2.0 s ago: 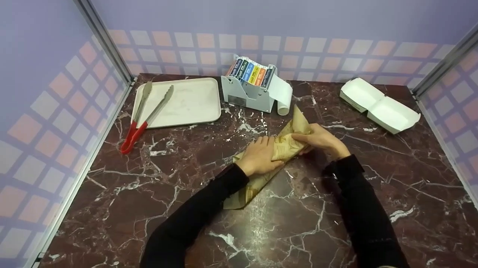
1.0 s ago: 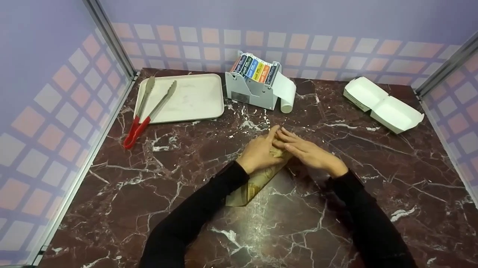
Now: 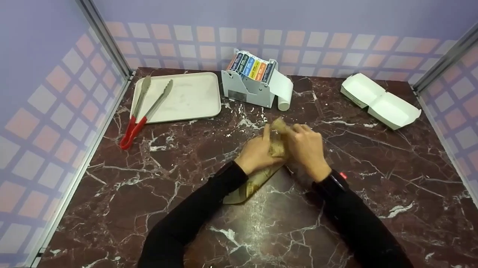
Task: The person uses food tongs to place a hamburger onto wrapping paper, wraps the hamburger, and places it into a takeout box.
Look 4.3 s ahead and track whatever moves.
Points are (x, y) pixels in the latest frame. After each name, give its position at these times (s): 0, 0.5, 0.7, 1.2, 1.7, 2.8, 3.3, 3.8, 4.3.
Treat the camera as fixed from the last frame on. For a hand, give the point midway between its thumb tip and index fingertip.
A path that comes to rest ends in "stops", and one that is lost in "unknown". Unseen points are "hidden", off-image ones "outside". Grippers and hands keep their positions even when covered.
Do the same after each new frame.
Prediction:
hamburger in brown wrapping paper: (274, 152) (276, 151) (275, 151) (275, 152) (271, 156) (261, 161) (260, 161) (260, 160) (262, 163)
left hand: (273, 139) (276, 143) (276, 144) (275, 144) (279, 142) (267, 137) (250, 142) (238, 153) (255, 153)
right hand: (285, 126) (312, 121) (302, 125) (288, 139) (279, 148) (267, 143) unknown

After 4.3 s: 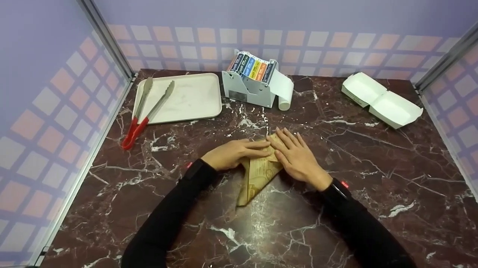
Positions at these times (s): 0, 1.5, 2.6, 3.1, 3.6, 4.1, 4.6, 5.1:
hamburger in brown wrapping paper: (262, 163) (266, 159) (269, 147) (272, 147) (271, 148) (275, 152) (276, 152) (276, 149)
left hand: (256, 152) (256, 157) (260, 140) (252, 139) (265, 130) (266, 136) (263, 133) (262, 134)
right hand: (269, 141) (270, 142) (271, 146) (278, 150) (272, 148) (278, 136) (281, 133) (286, 131)

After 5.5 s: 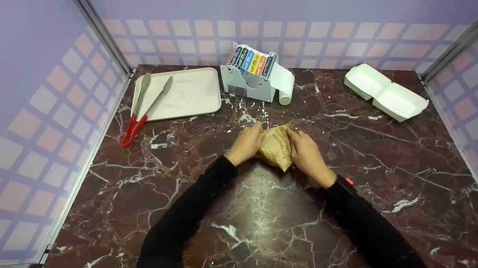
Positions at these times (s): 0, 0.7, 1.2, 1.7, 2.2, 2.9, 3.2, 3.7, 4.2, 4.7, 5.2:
hamburger in brown wrapping paper: (276, 146) (283, 151) (284, 152) (282, 153) (279, 152) (273, 152) (271, 155) (276, 154) stops
left hand: (261, 132) (285, 141) (287, 145) (287, 146) (279, 140) (274, 151) (272, 149) (273, 151) stops
right hand: (286, 131) (287, 133) (290, 137) (286, 136) (278, 135) (270, 143) (266, 147) (269, 150) (272, 149) (270, 150) (275, 133)

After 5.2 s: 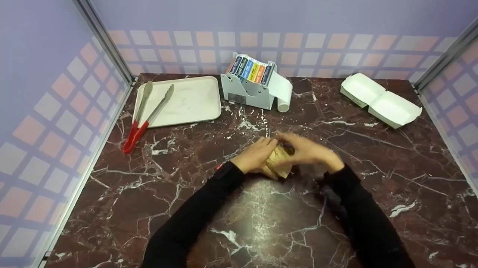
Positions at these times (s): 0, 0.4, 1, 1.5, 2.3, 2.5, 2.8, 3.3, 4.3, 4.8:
right hand: (274, 139) (286, 95) (283, 94) (285, 94) (284, 96) (281, 98) (279, 100) (282, 89) (269, 65) (268, 64)

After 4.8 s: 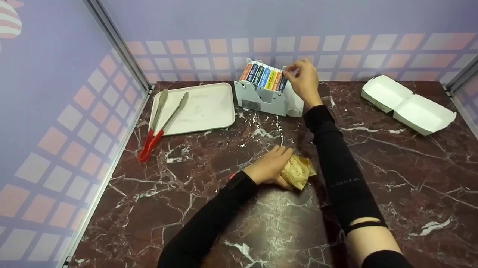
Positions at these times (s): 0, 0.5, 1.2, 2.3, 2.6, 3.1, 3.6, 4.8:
hamburger in brown wrapping paper: (297, 172) (296, 171) (296, 158) (299, 153) (298, 154) (297, 153) (298, 152) (291, 152)
dark blue label sticker: (284, 81) (293, 76) (313, 120) (306, 127) (301, 129) (298, 128) (296, 134) hidden
left hand: (289, 169) (288, 166) (286, 151) (285, 140) (285, 140) (284, 139) (285, 141) (282, 140)
right hand: (283, 69) (286, 72) (314, 108) (304, 119) (299, 122) (297, 123) (290, 123) (282, 136)

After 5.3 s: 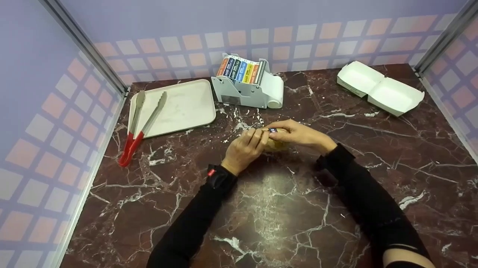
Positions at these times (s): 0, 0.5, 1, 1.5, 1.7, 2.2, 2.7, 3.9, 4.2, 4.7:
hamburger in brown wrapping paper: (274, 142) (274, 140) (271, 134) (273, 140) (273, 144) (271, 150) stops
white clamshell takeout box: (379, 88) (379, 88) (379, 88) (379, 88) (379, 88) (379, 88) (377, 87) (317, 114) (304, 120) (303, 123)
left hand: (260, 130) (259, 129) (256, 128) (265, 140) (267, 145) (267, 151) stops
right hand: (263, 131) (262, 127) (265, 126) (269, 135) (269, 139) (271, 141) (377, 95) (302, 140) (291, 142) (289, 139)

